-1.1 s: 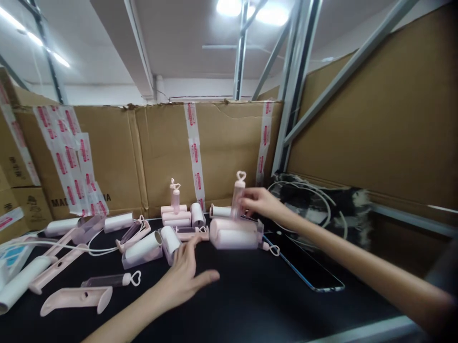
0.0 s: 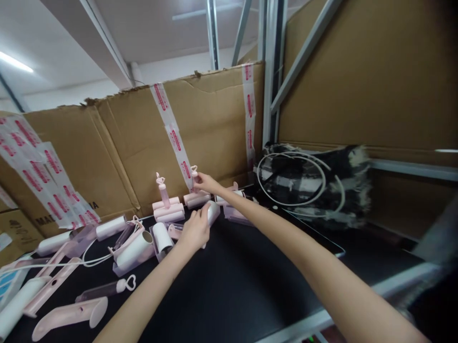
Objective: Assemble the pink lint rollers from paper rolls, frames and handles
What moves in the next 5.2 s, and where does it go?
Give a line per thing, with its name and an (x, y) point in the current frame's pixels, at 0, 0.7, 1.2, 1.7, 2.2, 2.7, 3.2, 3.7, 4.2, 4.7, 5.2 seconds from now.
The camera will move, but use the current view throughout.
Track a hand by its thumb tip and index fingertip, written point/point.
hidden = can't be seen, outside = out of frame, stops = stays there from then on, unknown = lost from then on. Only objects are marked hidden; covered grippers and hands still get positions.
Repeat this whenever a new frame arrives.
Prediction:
white paper roll: (212, 212) (205, 204) (183, 266) (174, 256) (174, 293) (181, 280) (177, 288) (155, 248) (161, 254) (167, 253) (160, 252)
translucent purple roller cover: hidden hidden (193, 274) (189, 259) (187, 268) stops
pink roller end cap: hidden hidden hidden (185, 257) (182, 261) (179, 263) (181, 256) (183, 250) (181, 243) (188, 237) (176, 231)
left hand: (209, 225)/(210, 204) (197, 242)/(188, 214) (181, 280)/(180, 241) (185, 268)/(179, 237) (192, 309)/(183, 262) (197, 299)/(185, 260) (194, 308)/(173, 250) (146, 247)/(139, 241) (151, 250)/(153, 246) (155, 251)/(157, 246) (150, 248)/(156, 242)
right hand: (193, 181)/(192, 177) (214, 210)/(199, 196) (193, 259)/(191, 235) (184, 271)/(169, 247) (195, 262)/(186, 265) (179, 246)/(189, 253) (180, 257)/(168, 261) (185, 252)/(186, 246) (181, 237)/(184, 235) (197, 232)/(181, 230) (182, 246)/(170, 226)

